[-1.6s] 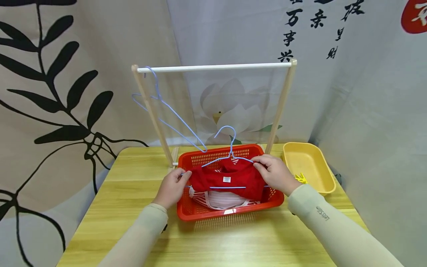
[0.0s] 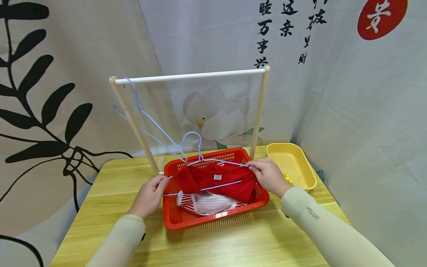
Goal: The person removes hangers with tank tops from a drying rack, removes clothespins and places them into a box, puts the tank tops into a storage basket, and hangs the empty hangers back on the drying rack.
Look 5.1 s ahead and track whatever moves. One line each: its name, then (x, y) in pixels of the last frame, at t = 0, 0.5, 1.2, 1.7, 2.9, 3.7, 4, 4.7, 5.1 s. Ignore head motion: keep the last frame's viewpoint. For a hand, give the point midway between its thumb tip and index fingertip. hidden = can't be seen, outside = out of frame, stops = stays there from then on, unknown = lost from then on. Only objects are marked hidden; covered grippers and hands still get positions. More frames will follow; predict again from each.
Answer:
light blue wire hanger: (201, 160) (200, 161) (196, 162) (192, 162) (197, 162) (206, 162) (209, 161) (213, 161) (214, 161)
left hand: (164, 181) (163, 179) (160, 181) (157, 181) (161, 180) (171, 176) (175, 175) stops

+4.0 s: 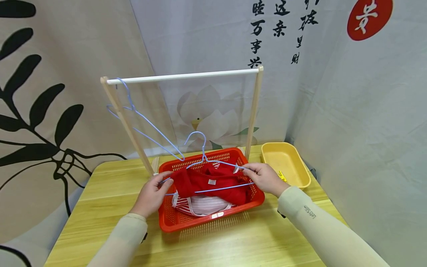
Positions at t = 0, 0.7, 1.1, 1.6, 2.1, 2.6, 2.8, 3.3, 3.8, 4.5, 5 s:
light blue wire hanger: (204, 161) (208, 161) (210, 161) (215, 158) (218, 157) (221, 156) (222, 156) (226, 154) (230, 152) (235, 146) (238, 138)
left hand: (170, 176) (172, 175) (173, 175) (169, 175) (167, 175) (164, 175) (163, 175) (162, 177) (162, 180) (164, 182) (168, 183)
right hand: (237, 172) (242, 172) (244, 172) (247, 171) (250, 170) (253, 171) (254, 170) (257, 169) (260, 168) (264, 165) (265, 160)

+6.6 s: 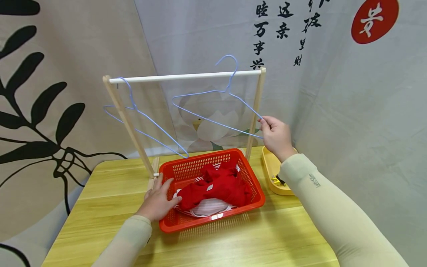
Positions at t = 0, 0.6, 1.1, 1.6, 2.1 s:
light blue wire hanger: (227, 91) (219, 99) (214, 104) (218, 104) (222, 102)
right hand: (256, 121) (249, 125) (245, 130) (244, 134) (247, 136)

